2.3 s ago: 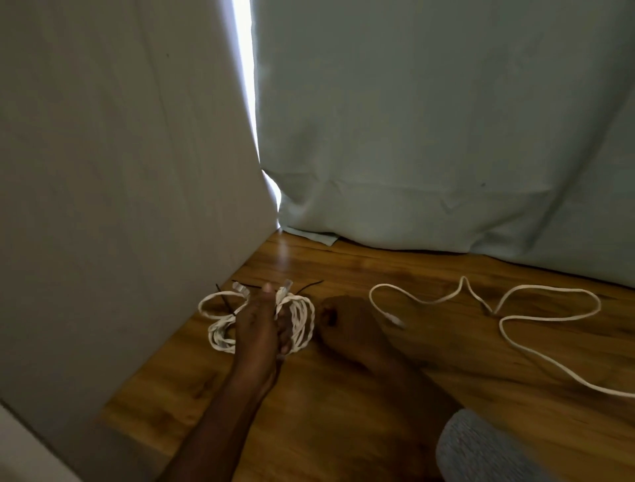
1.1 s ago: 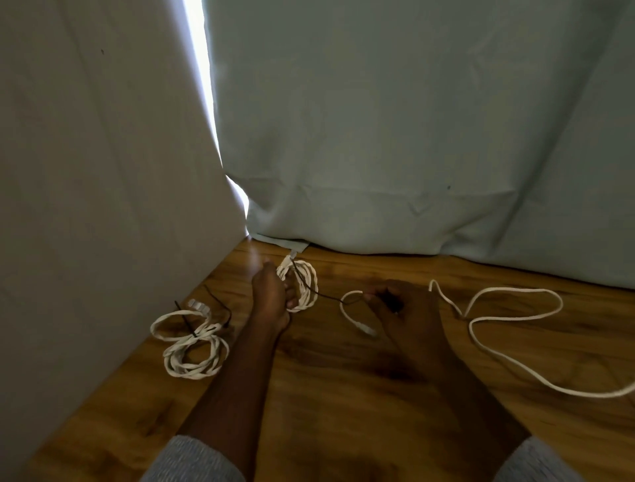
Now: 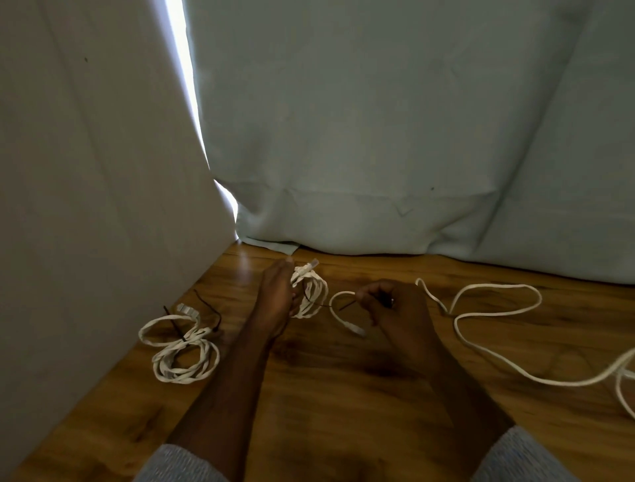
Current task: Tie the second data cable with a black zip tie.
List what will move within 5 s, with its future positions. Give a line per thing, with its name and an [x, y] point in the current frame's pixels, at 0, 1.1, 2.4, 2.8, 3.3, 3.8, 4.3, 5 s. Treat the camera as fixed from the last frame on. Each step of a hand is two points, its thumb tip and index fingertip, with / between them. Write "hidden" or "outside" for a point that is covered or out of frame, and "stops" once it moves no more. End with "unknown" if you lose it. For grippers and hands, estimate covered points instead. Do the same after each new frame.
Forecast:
twisted white data cable: [310, 292] [336, 318] [364, 324] [365, 330] [363, 331] [358, 326] [358, 327] [353, 327]
black zip tie: [339, 307] [335, 278] [379, 288] [382, 290] [373, 294] [364, 294] [363, 295] [349, 314]
left hand: [289, 261]/[301, 272] [338, 273]/[347, 290] [372, 294]/[387, 303] [367, 298]/[380, 310] [366, 296]/[381, 312] [358, 293]/[373, 300] [363, 293]/[376, 301] [363, 290]/[372, 306]
right hand: [359, 293]/[355, 294] [336, 295]/[344, 259] [395, 268]/[388, 280] [400, 264]/[390, 258] [370, 282]/[368, 275] [372, 290]/[365, 285] [370, 291]/[363, 286] [361, 292]/[356, 284]

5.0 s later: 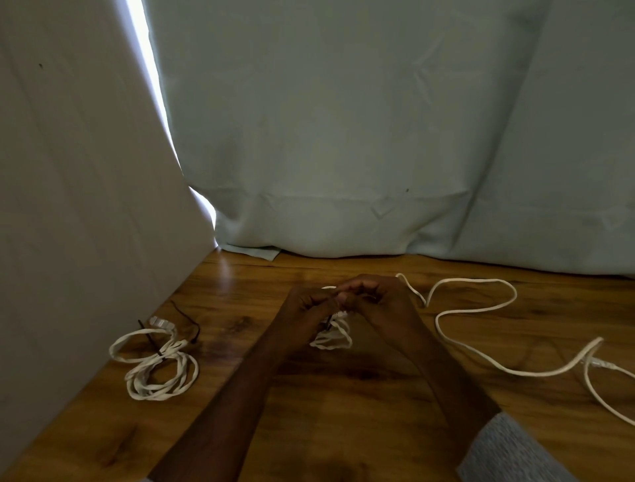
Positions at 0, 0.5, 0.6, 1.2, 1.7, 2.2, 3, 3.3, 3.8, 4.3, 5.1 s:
twisted white data cable: [332, 331] [331, 314] [332, 311] [328, 311] [327, 316] [327, 315] [317, 314] [321, 316] [317, 308] [324, 299] [332, 311]
black zip tie: [328, 318] [341, 283] [343, 281] [332, 289] [323, 291] [324, 288] [325, 321] [327, 306] [332, 323] [354, 276] [365, 266]
left hand: [341, 293]/[351, 309] [341, 292]/[339, 301] [341, 292]/[337, 301] [315, 273]/[328, 275] [314, 269]/[332, 282] [318, 287]/[331, 284] [308, 286]/[319, 290] [313, 288]/[322, 293] [302, 268]/[319, 287] [343, 290]/[338, 282] [329, 285]/[334, 282]
right hand: [340, 295]/[335, 287] [356, 272]/[348, 277] [357, 270]/[350, 276] [353, 271]/[346, 277] [342, 273]/[339, 277] [352, 261]/[344, 267] [328, 319]/[319, 298] [325, 304]/[319, 291] [322, 301]/[311, 302] [357, 269]/[346, 277] [357, 269]/[339, 282]

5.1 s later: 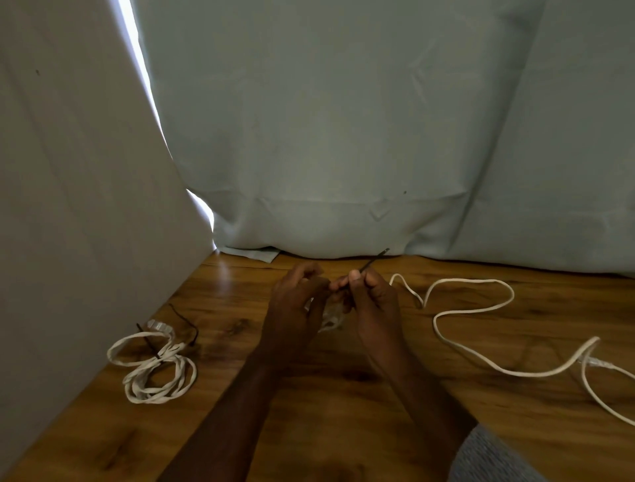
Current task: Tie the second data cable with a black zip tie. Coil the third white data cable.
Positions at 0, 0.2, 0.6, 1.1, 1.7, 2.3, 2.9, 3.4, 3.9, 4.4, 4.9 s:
twisted white data cable: [328, 314] [329, 314] [321, 311] [276, 342] [213, 375] [201, 380] [212, 366] stops
black zip tie: [363, 268] [363, 267] [334, 275] [259, 295] [208, 328] [212, 340] [209, 347] [206, 354] stops
smooth white data cable: [444, 313] [444, 313] [444, 313] [444, 313] [444, 313] [444, 313] [444, 313] [444, 313] [446, 317] [440, 322] [426, 320]
left hand: [327, 287]/[332, 284] [328, 292]/[333, 290] [312, 290]/[317, 292] [270, 309]/[274, 310] [202, 347]/[204, 356] [193, 333]/[193, 349] [250, 272]/[245, 293] [319, 292]/[314, 299] [324, 288]/[323, 290] [336, 267]/[369, 289] [300, 252]/[325, 254]
right hand: [354, 271]/[337, 284] [355, 271]/[339, 286] [327, 278]/[321, 292] [294, 315]/[299, 305] [237, 340]/[241, 337] [225, 320]/[233, 331] [283, 308]/[283, 317] [349, 317]/[342, 316] [352, 285]/[349, 280] [347, 295]/[349, 263] [318, 324]/[325, 329]

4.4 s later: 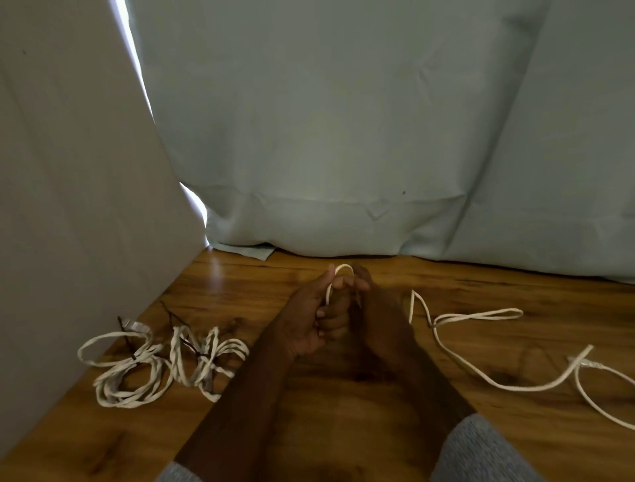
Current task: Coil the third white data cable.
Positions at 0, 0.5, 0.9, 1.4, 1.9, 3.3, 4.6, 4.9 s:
smooth white data cable: [437, 323] [422, 321] [423, 326] [335, 305] [331, 303] [299, 284] [316, 295] [307, 285]
left hand: [335, 267]/[368, 289] [298, 251]/[323, 253] [324, 269]/[337, 278] [336, 276]/[341, 334] [333, 283]/[332, 315] [301, 255]/[315, 257] [322, 276]/[355, 294] [306, 265]/[330, 265]
right hand: [345, 295]/[347, 263] [315, 325]/[321, 329] [323, 330]/[312, 311] [335, 301]/[331, 297] [347, 288]/[343, 295] [312, 329]/[316, 329] [358, 286]/[354, 293] [340, 298]/[339, 307]

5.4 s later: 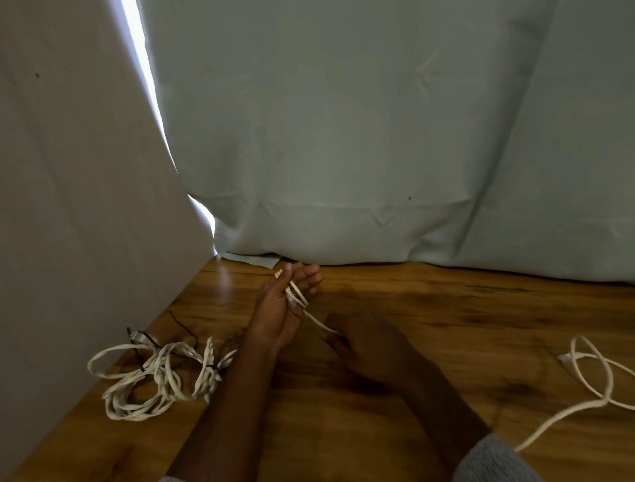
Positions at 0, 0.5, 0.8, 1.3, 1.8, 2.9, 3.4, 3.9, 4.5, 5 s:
smooth white data cable: [296, 294] [345, 319] [332, 335] [340, 339] [340, 334] [311, 287] [324, 286] [336, 315] [338, 308] [319, 282]
left hand: [291, 266]/[309, 266] [351, 295]/[350, 326] [350, 310]/[336, 349] [345, 300]/[335, 334] [340, 306]/[341, 335] [305, 267]/[322, 267] [337, 286]/[340, 300] [336, 302]/[342, 327] [325, 284]/[340, 308] [303, 265]/[335, 264]
right hand: [323, 331]/[326, 334] [340, 324]/[347, 317] [334, 329]/[328, 330] [333, 320]/[335, 331] [363, 303]/[355, 312] [325, 335]/[327, 325] [332, 326]/[327, 311] [345, 315]/[345, 310] [368, 291]/[359, 289] [353, 309]/[341, 292]

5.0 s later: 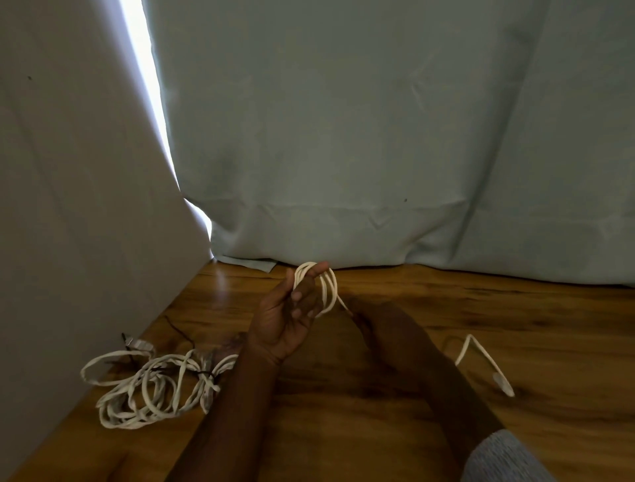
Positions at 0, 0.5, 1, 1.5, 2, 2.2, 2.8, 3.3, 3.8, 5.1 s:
smooth white data cable: [316, 286] [308, 287] [313, 288] [340, 316] [341, 323] [339, 320] [327, 297] [309, 290] [287, 285] [332, 319]
left hand: [300, 269]/[332, 267] [293, 267]/[318, 266] [324, 283]/[333, 290] [343, 306]/[347, 324] [340, 304]/[358, 334] [336, 297]/[358, 324] [309, 273]/[338, 287] [292, 267]/[325, 272] [267, 262]/[299, 262] [326, 296]/[333, 322]
right hand: [351, 313]/[338, 296] [331, 330]/[321, 306] [326, 347]/[323, 335] [344, 317]/[346, 312] [359, 305]/[350, 301] [368, 313]/[351, 296] [356, 332]/[343, 311] [348, 332]/[341, 319] [321, 356]/[317, 334] [343, 298]/[327, 294]

